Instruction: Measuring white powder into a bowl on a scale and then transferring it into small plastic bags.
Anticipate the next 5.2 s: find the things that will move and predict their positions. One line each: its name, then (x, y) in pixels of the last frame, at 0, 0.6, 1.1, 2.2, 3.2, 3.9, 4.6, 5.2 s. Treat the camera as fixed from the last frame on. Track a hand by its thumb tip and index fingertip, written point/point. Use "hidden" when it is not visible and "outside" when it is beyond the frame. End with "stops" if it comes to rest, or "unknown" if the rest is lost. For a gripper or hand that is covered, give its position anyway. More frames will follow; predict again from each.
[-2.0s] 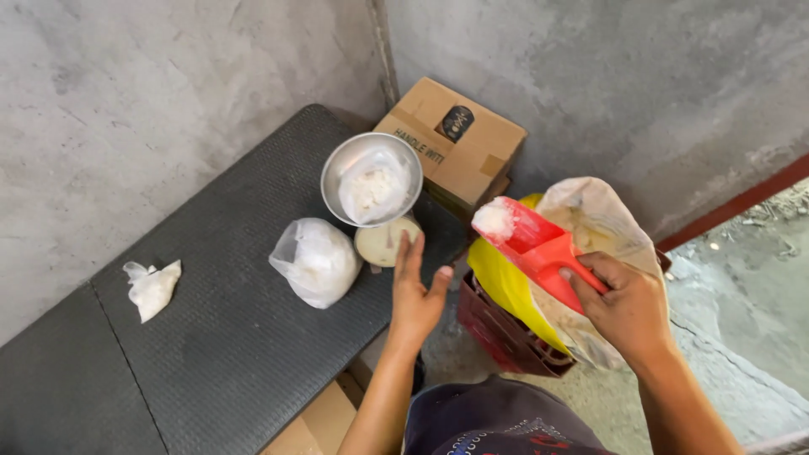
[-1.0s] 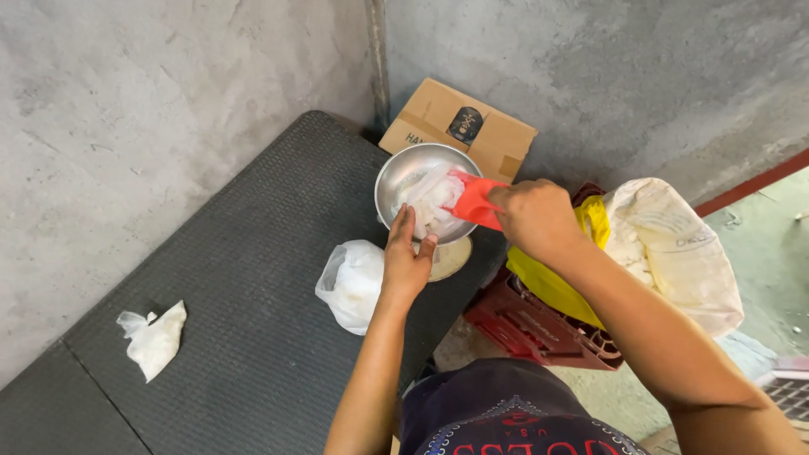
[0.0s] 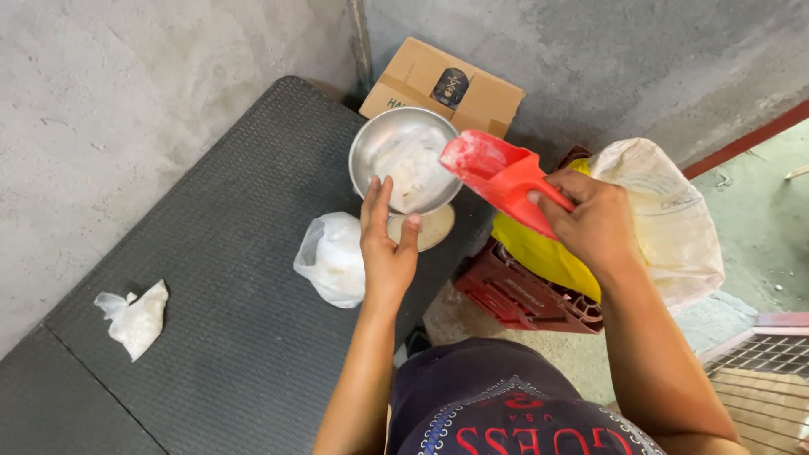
red plastic scoop: (503, 179) (628, 233) (592, 277) (566, 264) (560, 235) (599, 238) (489, 172) (442, 147)
left hand: (415, 215)/(388, 178) (604, 277)/(583, 237) (616, 315)/(592, 273) (624, 310)/(597, 267) (620, 311)/(589, 271) (627, 296)/(595, 254) (449, 223)/(416, 190) (411, 205)/(386, 177)
right hand: (536, 197)/(544, 186) (730, 267)/(735, 261) (691, 303)/(690, 288) (655, 283)/(657, 273) (641, 253)/(641, 241) (711, 274)/(712, 265) (562, 194)/(563, 180) (469, 171)/(475, 169)

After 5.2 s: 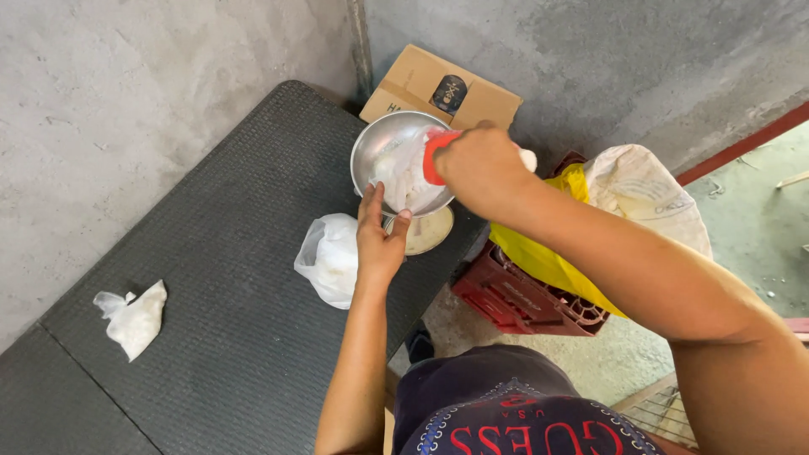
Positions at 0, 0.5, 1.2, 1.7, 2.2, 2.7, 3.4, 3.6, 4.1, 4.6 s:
red plastic scoop: (437, 155) (525, 192) (618, 239) (612, 246) (612, 246) (612, 246) hidden hidden hidden hidden
small plastic bag of white powder: (406, 173) (406, 173) (406, 173) (406, 173) (406, 173) (404, 149) (393, 141) (350, 230) (296, 368) (295, 379)
left hand: (406, 212)/(381, 184) (473, 233)/(457, 196) (620, 308)/(606, 269) (516, 289)/(488, 255) (426, 222)/(410, 190) (374, 167)/(365, 141) (400, 206)/(356, 178) (379, 258)/(306, 252) (303, 375)/(286, 363) (263, 378)/(257, 370)
right hand: (463, 177)/(469, 176) (564, 209)/(570, 200) (697, 277)/(710, 268) (589, 260)/(595, 238) (448, 192)/(450, 162) (449, 114)/(446, 88) (399, 128)/(389, 115) (360, 229)/(336, 212) (289, 362)/(273, 365) (255, 347)/(210, 332)

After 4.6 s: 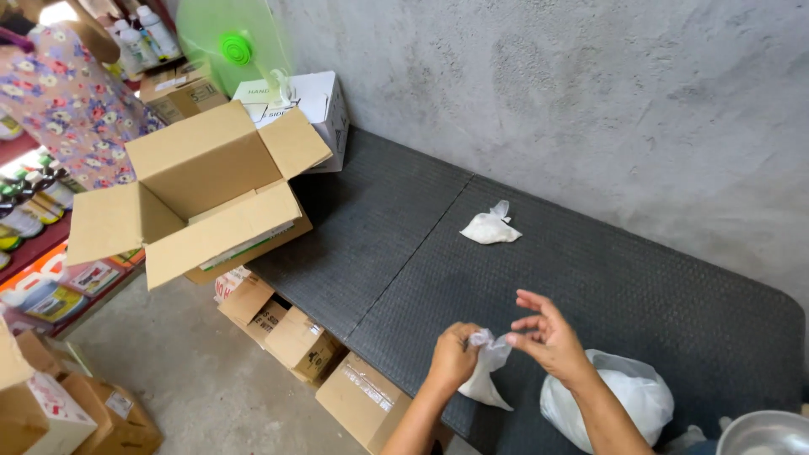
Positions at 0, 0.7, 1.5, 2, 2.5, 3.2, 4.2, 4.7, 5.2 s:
small plastic bag of white powder: (485, 373) (487, 380) (479, 366) (482, 357) (482, 354) (491, 363) (494, 370) (484, 323) (542, 330)
left hand: (480, 342)/(485, 336) (489, 358)/(477, 344) (482, 381)/(464, 344) (479, 347)/(483, 354) (485, 360)/(481, 357) (499, 367)/(492, 363) (491, 356)/(486, 355) (486, 309)/(484, 305) (525, 306)/(526, 301)
right hand: (510, 335)/(517, 297) (484, 354)/(469, 351) (485, 350)/(474, 350) (488, 352)/(485, 318) (502, 364)/(502, 328) (501, 354)/(494, 343) (500, 358)/(501, 363) (521, 347)/(513, 352) (533, 298)/(523, 298)

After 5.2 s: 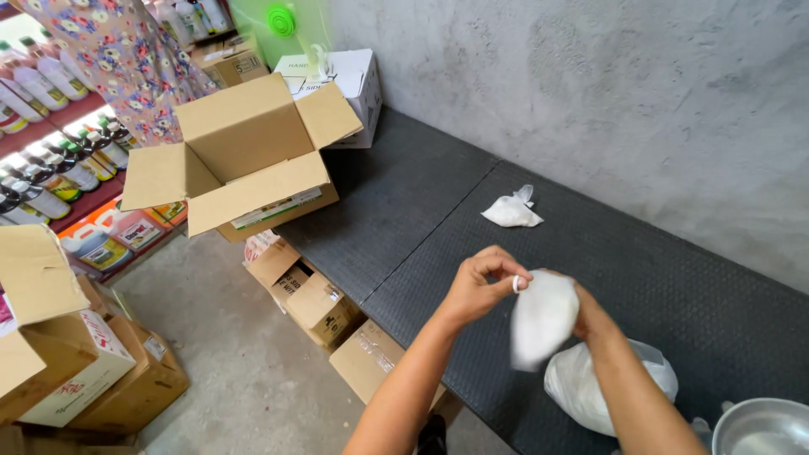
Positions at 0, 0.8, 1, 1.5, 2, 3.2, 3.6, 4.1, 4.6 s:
small plastic bag of white powder: (544, 316) (506, 327) (516, 329) (506, 318) (499, 337) (497, 339) (484, 350) (490, 346) (487, 340)
left hand: (527, 284)/(529, 279) (514, 318)/(516, 321) (507, 322)/(509, 325) (497, 317)/(498, 318) (504, 326)/(504, 328) (502, 340)/(490, 334) (463, 344)/(461, 326) (477, 340)/(483, 337) (467, 331)/(466, 326)
right hand: (538, 285)/(529, 284) (517, 340)/(518, 327) (506, 338)/(508, 327) (502, 322)/(502, 321) (508, 328)/(506, 329) (505, 334)/(505, 333) (510, 352)/(516, 340) (497, 364)/(508, 349) (510, 342)/(507, 340)

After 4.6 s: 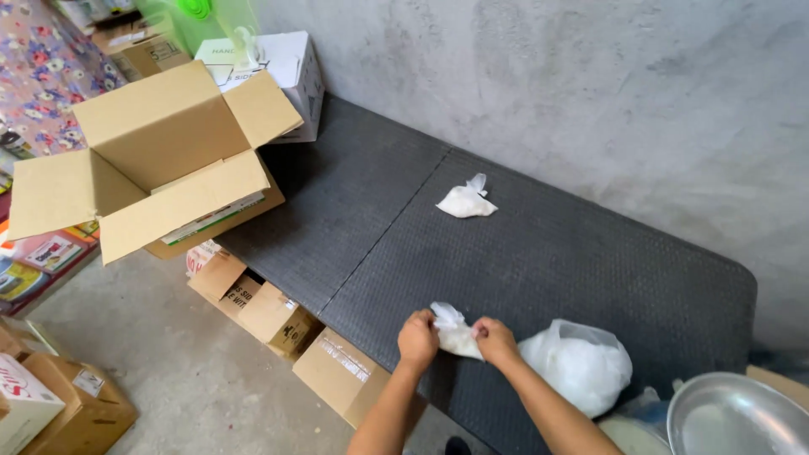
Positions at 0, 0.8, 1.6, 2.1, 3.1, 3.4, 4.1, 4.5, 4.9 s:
small plastic bag of white powder: (455, 334) (384, 302) (391, 239) (399, 190) (390, 201) stops
small knotted bag of white powder: (466, 201) (466, 201) (466, 201) (466, 201) (462, 210) (467, 218) (424, 234) (394, 230) (390, 221)
left hand: (435, 326)/(433, 320) (361, 301)/(356, 298) (373, 231)/(370, 229) (386, 182)/(384, 182) (448, 211)/(447, 199) (456, 226)/(453, 199) (406, 221)/(409, 217) (378, 219)/(381, 212) (384, 230)/(383, 217)
right hand: (477, 329)/(474, 327) (408, 296)/(407, 296) (411, 236)/(411, 236) (416, 191)/(415, 189) (472, 206)/(480, 196) (472, 225)/(489, 207) (430, 241)/(432, 233) (401, 232)/(406, 221) (392, 233)/(404, 217)

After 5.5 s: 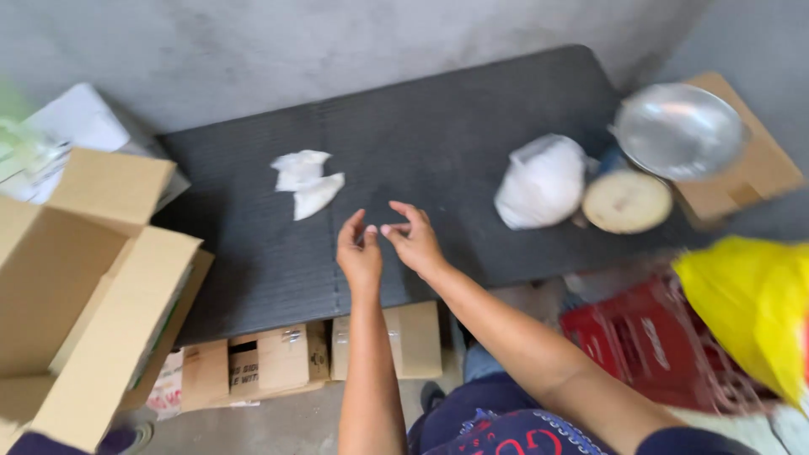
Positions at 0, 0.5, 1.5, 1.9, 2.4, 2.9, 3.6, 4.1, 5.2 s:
empty clear plastic bag: hidden hidden (556, 171) (557, 176) (531, 190) (520, 244) (538, 280) (545, 312) (542, 303)
left hand: (370, 227)/(360, 211) (473, 227)/(465, 210) (538, 180)/(536, 160) (534, 169)/(532, 165) (502, 182)/(502, 180) (492, 226)/(493, 224) (494, 270)/(493, 273) (557, 302)/(544, 294) (512, 294)/(521, 309)
right hand: (386, 226)/(393, 201) (484, 231)/(491, 206) (549, 201)/(558, 174) (562, 201)/(570, 176) (558, 210)/(558, 186) (580, 247)/(581, 225) (595, 256)/(600, 242) (554, 290)/(551, 287) (571, 288)/(562, 280)

